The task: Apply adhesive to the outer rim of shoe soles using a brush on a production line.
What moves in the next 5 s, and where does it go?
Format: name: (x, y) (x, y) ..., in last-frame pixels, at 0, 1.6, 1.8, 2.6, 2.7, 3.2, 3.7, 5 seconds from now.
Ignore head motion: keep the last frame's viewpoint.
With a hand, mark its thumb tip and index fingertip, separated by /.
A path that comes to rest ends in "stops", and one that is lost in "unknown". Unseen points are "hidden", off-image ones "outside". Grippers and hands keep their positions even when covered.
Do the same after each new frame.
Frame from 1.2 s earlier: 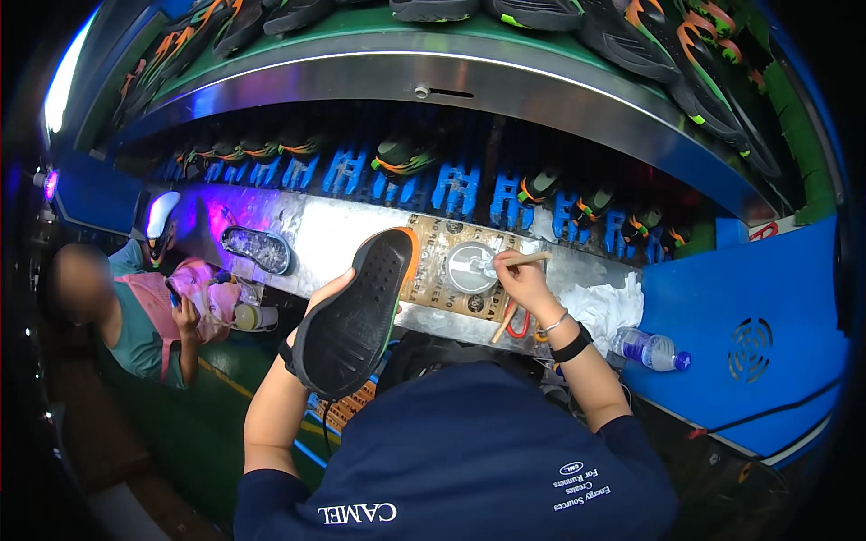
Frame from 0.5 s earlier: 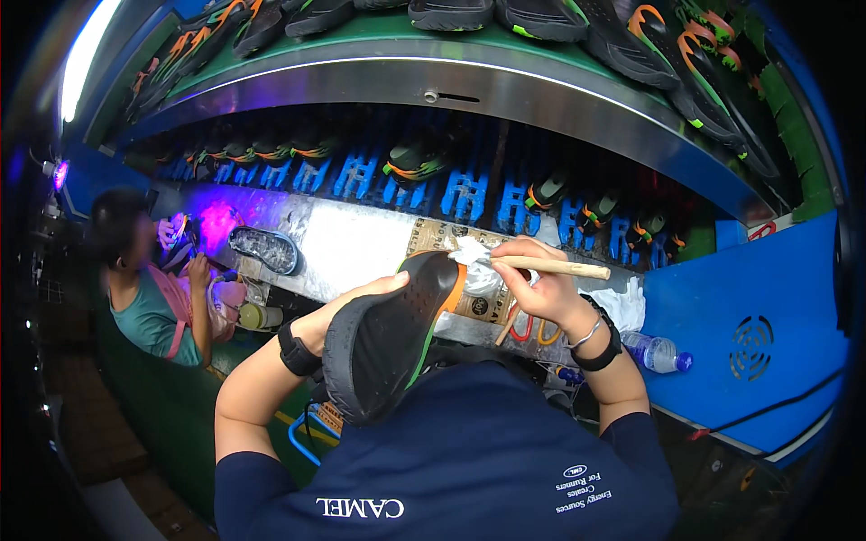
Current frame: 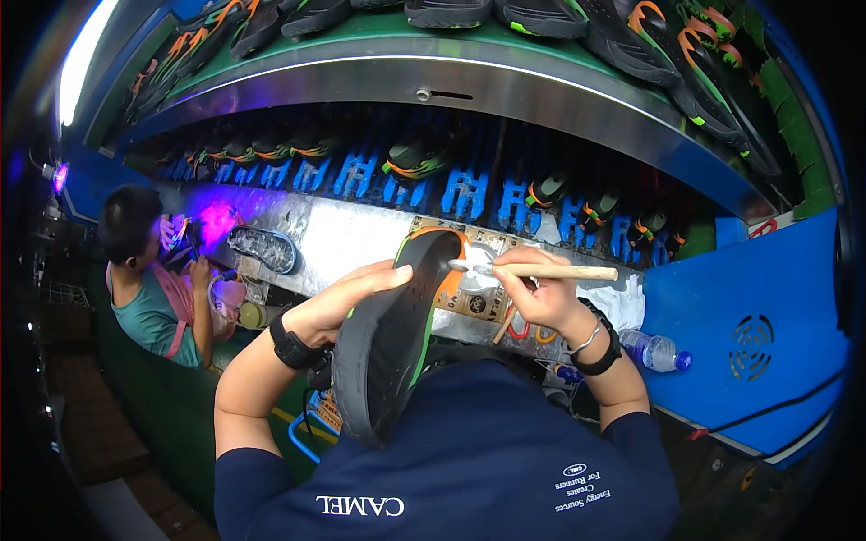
wooden-handled adhesive brush: (544, 270) (570, 283) (574, 256) (677, 376) (676, 384) (681, 390) (675, 348) (524, 268)
black sole with orange heel: (392, 331) (402, 296) (401, 298) hidden hidden hidden hidden hidden
black sole with orange heel: hidden hidden hidden hidden hidden hidden (650, 135) (367, 244)
left hand: (409, 266)/(427, 281) (425, 238)/(426, 216) (431, 241)/(429, 217) outside outside (670, 13)/(677, 8) outside (345, 256)/(364, 232)
right hand: (500, 273)/(500, 264) (514, 291)/(511, 286) (534, 254)/(533, 242) (661, 353)/(653, 345) (661, 359)/(657, 354) (669, 365)/(664, 356) (665, 323)/(657, 303) (501, 268)/(502, 267)

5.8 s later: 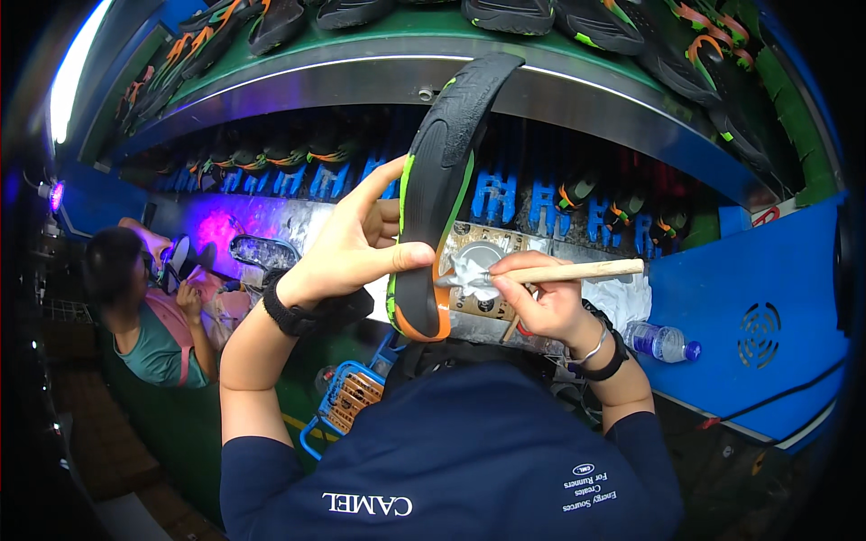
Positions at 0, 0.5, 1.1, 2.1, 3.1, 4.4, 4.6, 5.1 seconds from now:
wooden-handled adhesive brush: (552, 273) (564, 283) (564, 281) (582, 275) (705, 415) (532, 264) (520, 263) (602, 268)
black sole with orange heel: (441, 189) (458, 150) (451, 180) (470, 202) (743, 73) hidden hidden hidden
black sole with orange heel: hidden hidden hidden hidden hidden (426, 370) (405, 352) (423, 179)
left hand: (429, 253)/(417, 159) (444, 271)/(406, 132) (444, 250)/(429, 146) (468, 244)/(456, 167) (759, 46)/(742, 55) (402, 402)/(429, 356) (385, 378)/(405, 341) (407, 243)/(409, 156)
right hand: (497, 285)/(495, 274) (510, 293)/(510, 288) (510, 284)/(513, 277) (528, 274)/(528, 268) (692, 381)/(696, 371) (507, 268)/(508, 268) (500, 267)/(501, 268) (551, 270)/(548, 258)

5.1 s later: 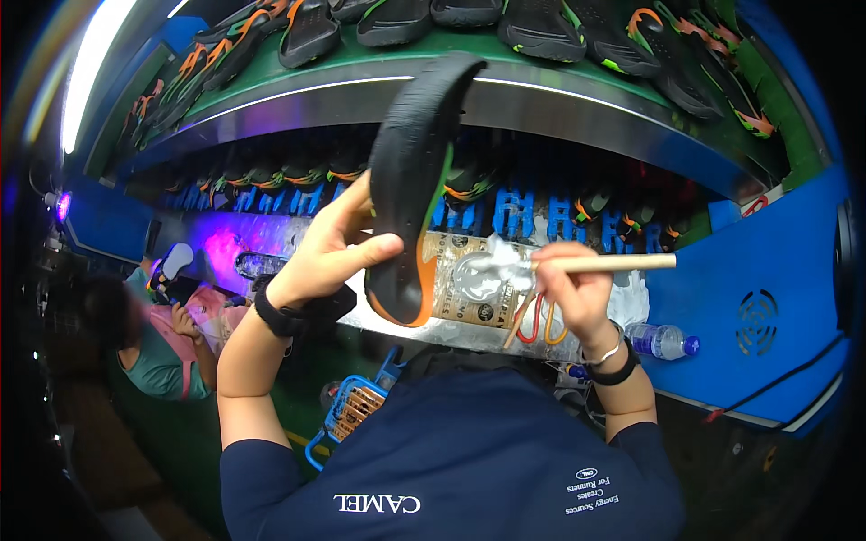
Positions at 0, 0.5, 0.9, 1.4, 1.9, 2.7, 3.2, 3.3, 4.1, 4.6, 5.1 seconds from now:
wooden-handled adhesive brush: (589, 264) (569, 271) (569, 282) (577, 267) (575, 262) (626, 262) (690, 325) (713, 355) (695, 418) (681, 393) (568, 275)
black sole with orange heel: (413, 187) (449, 169) (477, 130) (457, 165) (463, 184) (518, 201) (591, 195) (633, 163) hidden hidden hidden
black sole with orange heel: hidden hidden hidden hidden hidden hidden hidden hidden hidden (719, 89) (431, 354)
left hand: (399, 244)/(400, 167) (438, 248)/(434, 137) (442, 256)/(416, 124) (451, 233)/(441, 136) (456, 235)/(454, 152) (515, 247)/(509, 160) (593, 211)/(586, 159) (657, 123)/(644, 129) (728, 102)/(721, 100) (713, 57)/(740, 76) (413, 372)/(419, 352)
right hand: (539, 269)/(536, 258) (512, 271)/(513, 261) (513, 290)/(510, 283) (527, 271)/(527, 266) (520, 256)/(520, 255) (574, 239)/(579, 236) (657, 313)/(655, 308) (694, 341)/(694, 328) (688, 398)/(686, 391) (663, 372)/(662, 364) (528, 275)/(527, 276)

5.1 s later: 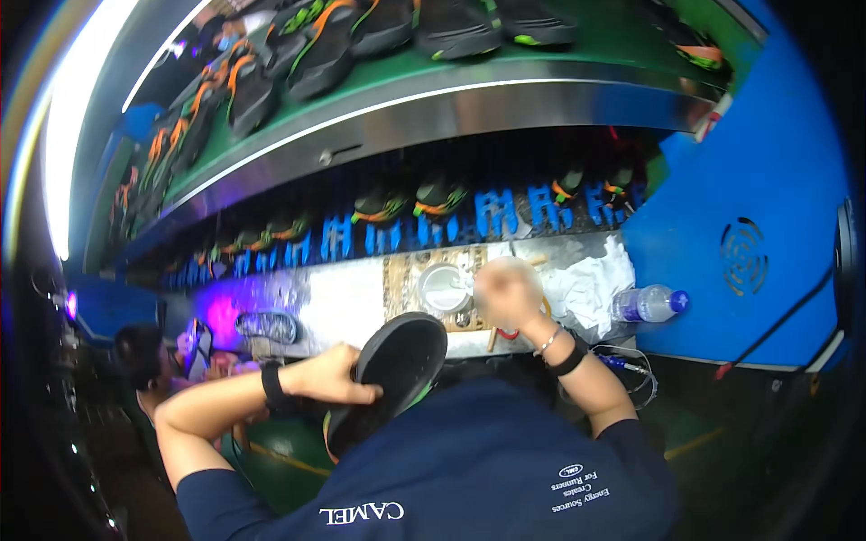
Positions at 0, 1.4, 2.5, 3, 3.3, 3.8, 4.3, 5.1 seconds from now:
wooden-handled adhesive brush: (521, 268) (487, 290) (488, 267) (518, 212) (510, 241) (545, 304) (676, 376) (640, 340)
black sole with orange heel: (390, 376) (349, 197) (376, 222) (384, 236) (388, 236) (426, 211) outside hidden
left hand: (374, 396)/(381, 376) (352, 291)/(330, 189) (375, 278)/(365, 204) (380, 291)/(374, 220) (384, 290)/(379, 221) (422, 263)/(412, 197) outside outside
right hand: (478, 279)/(479, 280) (441, 300)/(439, 295) (438, 266)/(437, 262) (461, 204)/(462, 200) (453, 229)/(451, 221) (490, 307)/(491, 300) (645, 353)/(641, 342) (607, 325)/(605, 316)

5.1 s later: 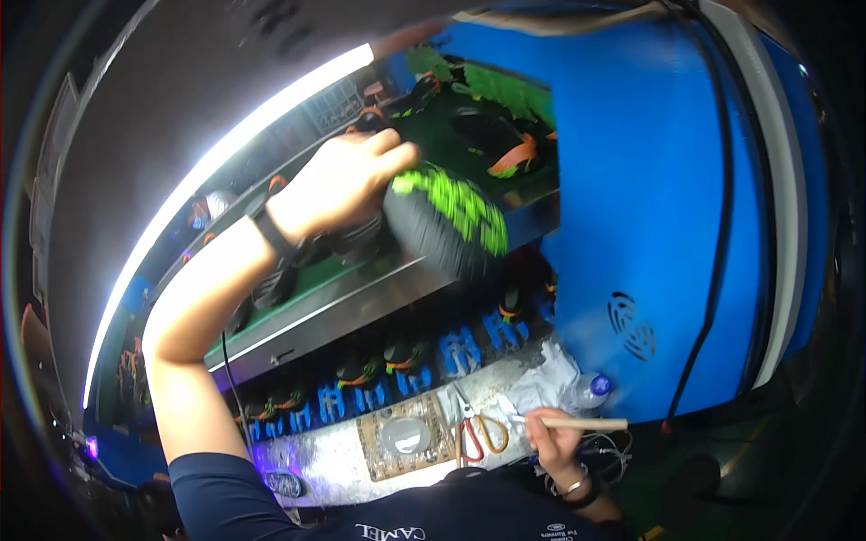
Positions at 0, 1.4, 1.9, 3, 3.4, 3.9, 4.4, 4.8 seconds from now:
wooden-handled adhesive brush: (571, 423) (408, 407) (388, 412) (401, 409) (386, 409) (381, 376) (406, 434) (514, 409)
black sole with orange heel: (444, 216) (274, 403) (269, 396) (277, 391) (290, 398) (302, 409) (304, 396) (306, 372)
left hand: (379, 188)/(410, 157) (300, 446)/(278, 392) (303, 447)/(278, 385) (307, 419)/(292, 372) (319, 426)/(308, 384) (326, 436)/(319, 396) (331, 426)/(319, 382) (305, 367)/(329, 344)
right hand: (531, 423)/(528, 416) (382, 425)/(378, 419) (362, 427)/(359, 422) (374, 419)/(372, 416) (358, 416)/(356, 414) (348, 376)/(347, 373) (375, 438)/(374, 436) (478, 416)/(472, 411)

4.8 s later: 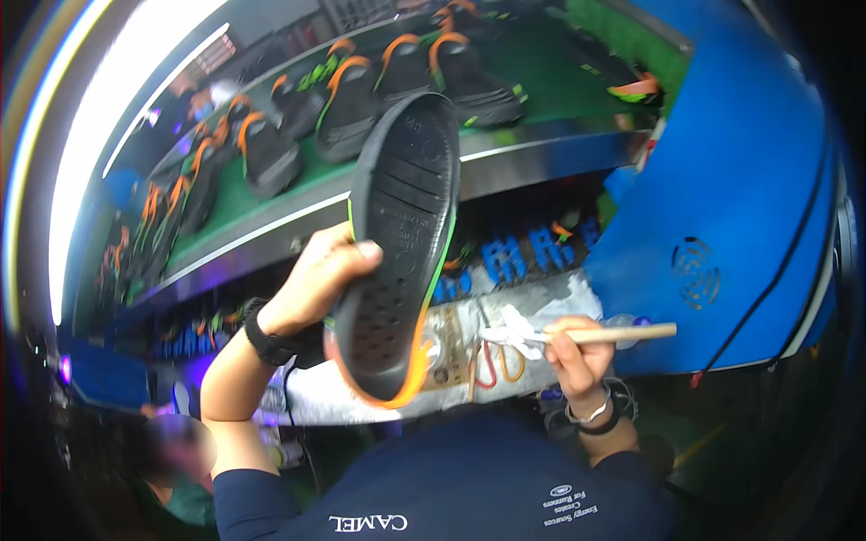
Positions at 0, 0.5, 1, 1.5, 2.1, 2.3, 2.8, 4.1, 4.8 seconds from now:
wooden-handled adhesive brush: (595, 334) (629, 379) (619, 344) (633, 365) (619, 343) (616, 340) (499, 367) (465, 310) (433, 334)
black sole with orange heel: (399, 250) (593, 61) stops
black sole with orange heel: hidden hidden hidden hidden hidden (449, 157) (394, 420) (335, 404) (348, 412)
black sole with orange heel: (474, 84) (474, 84) (460, 102) (450, 103) stops
left hand: (377, 249)/(401, 226) (578, 54)/(561, 63) (482, 92)/(457, 87) (455, 43)/(445, 45) outside (327, 92)/(341, 77) (338, 375)/(382, 385) (323, 356)/(350, 359) (339, 360)/(372, 364)
right hand: (554, 337)/(549, 330) (607, 369)/(601, 365) (586, 338)/(579, 335) (607, 350)/(604, 348) (588, 333)/(581, 333) (589, 322)/(579, 313) (461, 360)/(457, 349) (440, 327)/(441, 324) (400, 338)/(397, 332)

